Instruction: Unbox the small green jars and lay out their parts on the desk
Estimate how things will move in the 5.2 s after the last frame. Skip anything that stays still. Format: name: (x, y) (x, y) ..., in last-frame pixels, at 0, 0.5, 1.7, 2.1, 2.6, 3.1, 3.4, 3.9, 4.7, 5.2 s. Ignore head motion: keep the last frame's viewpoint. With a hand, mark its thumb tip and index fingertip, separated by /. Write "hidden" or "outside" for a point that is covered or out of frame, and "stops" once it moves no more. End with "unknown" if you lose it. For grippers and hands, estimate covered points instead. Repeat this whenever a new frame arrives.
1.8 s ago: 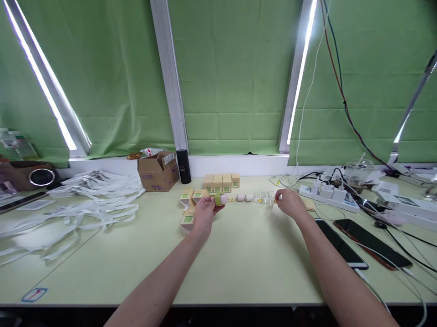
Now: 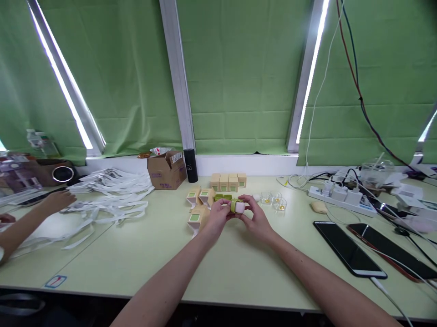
green jar cap: (234, 206) (241, 205) (244, 204) hidden hidden hidden hidden (244, 207) (246, 203) (239, 220)
white inner pot: (240, 207) (242, 204) (238, 206) (240, 207) (241, 208) (241, 208) (241, 208) (237, 207) (228, 195) (224, 194)
left hand: (234, 202)/(230, 204) (233, 209)/(233, 194) (240, 210)/(241, 201) (240, 212)/(242, 203) (241, 213)/(244, 203) (239, 212)/(245, 204) (238, 212)/(245, 204) (236, 211)/(241, 202) (229, 197)/(228, 192) (222, 196)/(222, 192)
right hand: (238, 214)/(239, 200) (241, 212)/(244, 201) (245, 203)/(243, 200) (243, 206)/(240, 201) (244, 206)/(240, 203) (243, 206)/(238, 203) (243, 205)/(236, 203) (242, 213)/(238, 201) (247, 210)/(247, 199) (248, 225)/(239, 215)

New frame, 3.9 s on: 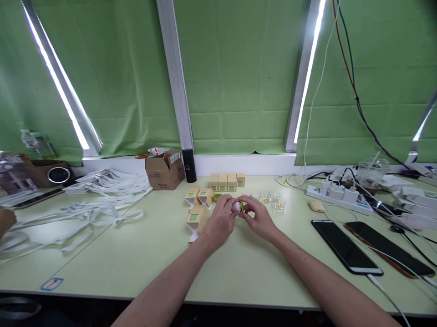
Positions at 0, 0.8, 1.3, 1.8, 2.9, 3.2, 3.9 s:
green jar cap: (242, 207) (244, 203) (237, 219) stops
white inner pot: (236, 207) (226, 195) (222, 194) (231, 196) (255, 202) stops
left hand: (234, 210)/(239, 202) (227, 197)/(226, 192) (220, 196)/(220, 192) (230, 199)/(227, 193) (229, 204)/(233, 204) stops
right hand: (240, 213)/(236, 201) (246, 210)/(245, 199) (246, 225)/(238, 215) (243, 211)/(240, 197) (262, 204)/(257, 201) stops

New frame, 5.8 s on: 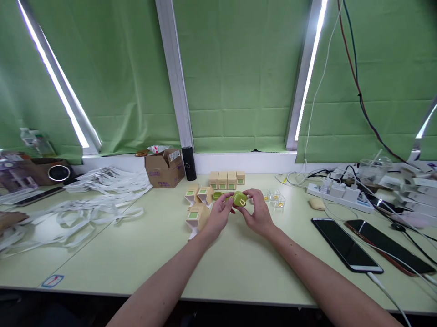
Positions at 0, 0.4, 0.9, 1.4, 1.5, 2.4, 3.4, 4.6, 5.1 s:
left hand: (235, 198)/(236, 195) (233, 205)/(233, 193) (233, 203)/(235, 200) (234, 204)/(234, 205) (234, 205)/(234, 206) (227, 198)/(230, 200) (236, 210)/(236, 197) stops
right hand: (240, 206)/(243, 195) (240, 208)/(242, 196) (240, 209)/(241, 197) (240, 212)/(239, 199) (239, 211)/(239, 200) (240, 207)/(240, 195) (241, 209)/(238, 200) (243, 204)/(240, 209) (243, 205)/(240, 210)

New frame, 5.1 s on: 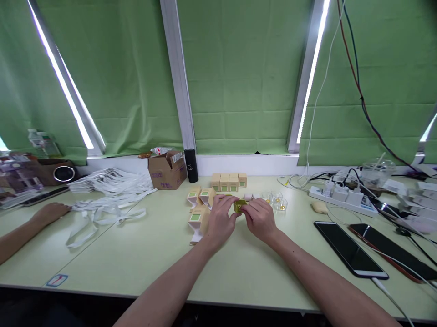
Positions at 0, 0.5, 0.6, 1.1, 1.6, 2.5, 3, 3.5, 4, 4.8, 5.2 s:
green jar cap: (239, 206) (239, 205) (238, 205) (230, 198) (224, 196) (223, 195) (226, 193) (229, 205) stops
left hand: (236, 211)/(240, 199) (235, 211)/(239, 199) (235, 211)/(238, 199) (228, 205)/(229, 192) (223, 197)/(222, 198) (218, 196)/(223, 199) (226, 195)/(226, 200) (221, 208)/(224, 213) (223, 209)/(225, 212) (224, 199)/(222, 205) (233, 207)/(234, 212)
right hand: (246, 207)/(242, 212) (246, 208)/(242, 213) (245, 208)/(242, 213) (251, 203)/(247, 206) (247, 203)/(244, 207) (245, 218)/(241, 222) (243, 221)/(240, 223) (243, 221)/(240, 223) (243, 222)/(240, 224) (252, 190)/(250, 189) (249, 183)/(246, 178)

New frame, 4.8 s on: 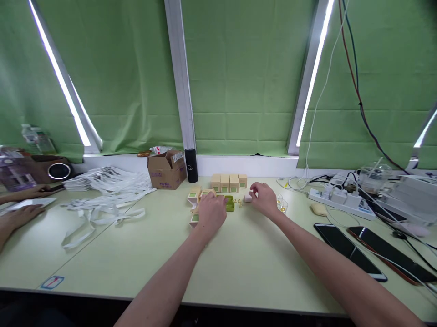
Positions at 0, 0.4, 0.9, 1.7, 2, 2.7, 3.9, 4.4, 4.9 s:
small tan box with green label: (242, 182) (243, 181) (243, 182) (248, 205) (246, 215) (245, 215) (245, 213) (241, 203) (243, 205)
left hand: (225, 200)/(223, 206) (234, 209)/(234, 213) (246, 229)/(245, 236) (234, 213)/(237, 197) (239, 220)/(239, 201) (229, 218)/(237, 203) (245, 220)/(239, 209) (241, 212)/(241, 201) (238, 214)/(245, 210)
right hand: (252, 192)/(251, 190) (249, 185)/(247, 179) (247, 186)/(244, 179) (253, 203)/(252, 192) (251, 222)/(250, 203) (256, 217)/(253, 205) (259, 210)/(257, 199) (251, 205)/(251, 195) (253, 216)/(254, 199)

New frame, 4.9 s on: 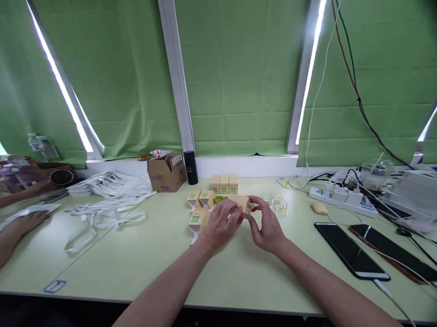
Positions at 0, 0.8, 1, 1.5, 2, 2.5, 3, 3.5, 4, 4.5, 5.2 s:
small tan box with green label: (240, 205) (245, 208) (244, 208) (245, 208) (245, 208) (243, 209) (242, 207) (235, 198) (228, 196) (227, 198) (236, 207)
green-capped clear jar: hidden hidden hidden hidden (243, 208) (245, 210) (248, 208) (257, 205) (248, 218) (245, 223) (246, 224)
left hand: (237, 215)/(243, 211) (241, 216)/(245, 207) (241, 218)/(243, 203) (242, 216)/(243, 205) (242, 217)/(242, 196) (243, 218)/(245, 198) (241, 215)/(247, 197) (233, 209)/(235, 189) (224, 196)/(220, 186) (220, 197)/(223, 193) (231, 200)/(234, 197)
right hand: (251, 216)/(251, 199) (251, 215)/(251, 198) (257, 208)/(256, 195) (266, 201)/(264, 191) (260, 210)/(250, 204) (251, 210)/(250, 212) (252, 205)/(253, 209) (264, 196)/(265, 200) (249, 209)/(251, 214) (248, 215)/(248, 218) (245, 209)/(243, 208)

